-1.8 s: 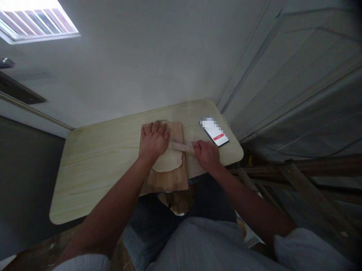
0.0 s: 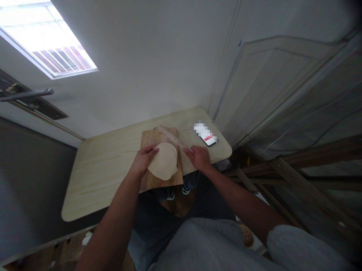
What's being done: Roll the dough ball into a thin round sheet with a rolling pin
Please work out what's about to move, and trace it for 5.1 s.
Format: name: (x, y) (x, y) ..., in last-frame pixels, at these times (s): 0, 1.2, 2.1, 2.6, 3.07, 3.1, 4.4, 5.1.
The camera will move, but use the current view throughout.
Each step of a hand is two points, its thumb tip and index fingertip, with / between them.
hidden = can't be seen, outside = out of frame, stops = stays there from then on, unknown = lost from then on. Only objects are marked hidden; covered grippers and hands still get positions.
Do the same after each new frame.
wooden rolling pin: (176, 141) (178, 155) (178, 153) (180, 154) (180, 149) (180, 149) (182, 149) (176, 162)
left hand: (160, 149)/(160, 149) (167, 139)/(167, 137) (169, 139)/(168, 133) (168, 140)/(169, 134) (171, 134)/(172, 129) (171, 134)/(172, 129) (175, 129)/(176, 126) (162, 153)/(160, 144)
right hand: (184, 150)/(191, 156) (187, 161)/(196, 161) (191, 154)/(196, 156) (194, 161)/(198, 154) (195, 153)/(198, 151) (195, 153)/(198, 151) (197, 151)/(198, 155) (188, 171)/(192, 168)

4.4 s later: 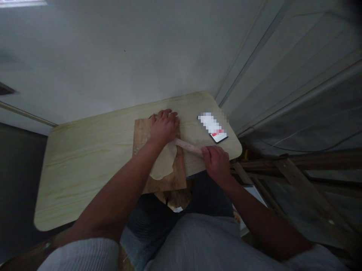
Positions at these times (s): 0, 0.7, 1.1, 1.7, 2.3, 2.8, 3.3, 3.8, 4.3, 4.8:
wooden rolling pin: (185, 145) (178, 162) (184, 148) (187, 151) (187, 149) (183, 157) (181, 158) (182, 152) (183, 153) (182, 148)
left hand: (178, 120)/(178, 115) (161, 152)/(158, 138) (161, 161)/(149, 148) (157, 161)/(154, 152) (156, 153)/(156, 151) (152, 147)/(157, 139) (166, 136)/(167, 131) (171, 129)/(171, 123) (171, 131)/(170, 124) (170, 125)/(169, 122)
right hand: (203, 150)/(203, 153) (192, 173)/(196, 169) (199, 164)/(202, 161) (200, 166)/(202, 164) (201, 165)/(202, 165) (199, 171)/(200, 167) (196, 168)/(198, 162) (199, 156)/(202, 155) (199, 159)/(203, 157) (199, 149)/(204, 146)

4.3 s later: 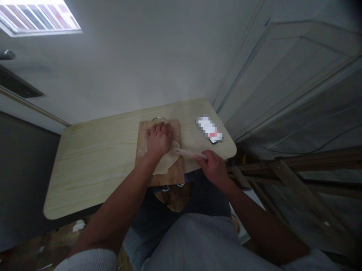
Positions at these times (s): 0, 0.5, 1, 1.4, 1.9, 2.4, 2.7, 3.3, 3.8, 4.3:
wooden rolling pin: (182, 152) (181, 148) (181, 147) (182, 148) (181, 143) (179, 140) (180, 140) (181, 147) (180, 138) (180, 147)
left hand: (172, 132)/(170, 126) (171, 126)/(170, 124) (170, 126)/(169, 125) (172, 138)/(170, 133) (172, 131)/(170, 125) (172, 127)/(170, 121) (174, 127)/(171, 121) (176, 139)/(171, 129) (173, 125)/(171, 118) (175, 140)/(171, 128)
right hand: (196, 157)/(201, 156) (197, 148)/(201, 146) (197, 147)/(201, 147) (195, 151)/(202, 144) (194, 141)/(199, 140) (193, 135)/(199, 140) (193, 135)/(199, 141) (194, 150)/(201, 145) (193, 134)/(197, 137) (194, 152)/(198, 147)

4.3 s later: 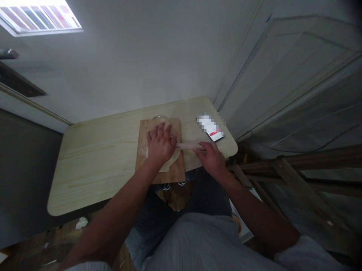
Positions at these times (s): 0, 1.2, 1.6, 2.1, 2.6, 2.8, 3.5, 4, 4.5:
wooden rolling pin: (180, 145) (183, 137) (183, 135) (182, 142) (186, 143) (186, 142) (182, 150) (176, 159) (176, 160)
left hand: (176, 138)/(171, 126) (177, 120)/(176, 114) (170, 114)/(169, 112) (155, 149)/(151, 143) (160, 151)/(158, 147) (159, 149)/(158, 147) (161, 142)/(161, 140) (151, 136)/(154, 135) (167, 150)/(165, 139)
right hand: (194, 150)/(199, 145) (191, 139)/(200, 135) (191, 138)/(204, 145) (195, 150)/(206, 159) (197, 152)/(207, 160) (199, 150)/(209, 160) (196, 156)/(207, 162) (188, 163)/(200, 164) (190, 157)/(197, 160)

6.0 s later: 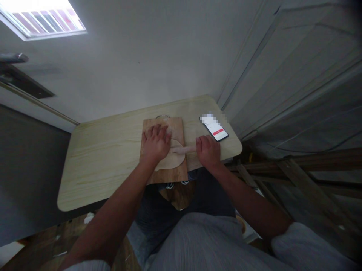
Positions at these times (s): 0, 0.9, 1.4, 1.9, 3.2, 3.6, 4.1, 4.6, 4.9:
wooden rolling pin: (181, 150) (180, 151) (181, 146) (181, 142) (181, 141) (181, 147) (181, 139) (180, 141) (181, 145)
left hand: (170, 135)/(167, 127) (171, 143)/(166, 135) (174, 134)/(169, 126) (174, 127)/(169, 121) (174, 125)/(169, 121) (174, 136)/(170, 130) (174, 121)/(171, 117) (174, 126)/(170, 122) (174, 134)/(171, 127)
right hand: (198, 139)/(199, 143) (195, 145)/(199, 145) (196, 143)/(198, 143) (196, 135)/(199, 139) (197, 135)/(199, 140) (197, 146)/(199, 145) (197, 131)/(197, 136) (196, 137)/(197, 142) (195, 146)/(196, 145)

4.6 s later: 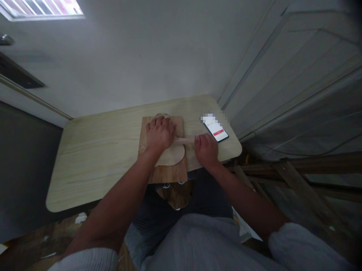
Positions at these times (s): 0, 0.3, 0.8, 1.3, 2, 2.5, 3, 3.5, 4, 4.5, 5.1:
wooden rolling pin: (180, 141) (181, 145) (180, 136) (181, 142) (181, 142) (182, 140) (175, 161) (184, 157) (183, 156) (183, 158) (185, 156)
left hand: (174, 126)/(170, 120) (175, 133)/(171, 126) (174, 117)/(171, 113) (175, 130)/(170, 123) (178, 127)/(174, 118) (180, 122)/(176, 115) (172, 149)/(170, 136) (186, 135)/(186, 126) (187, 138)/(184, 128) (185, 139)/(184, 127) (189, 136)/(187, 124)
right hand: (197, 138)/(197, 142) (195, 146)/(196, 146) (195, 128)/(196, 131) (195, 143)/(196, 143) (193, 141)/(195, 143) (194, 138)/(196, 143) (186, 174)/(192, 174) (192, 171)/(198, 175) (190, 171)/(196, 172) (190, 172)/(195, 174) (191, 165)/(195, 166)

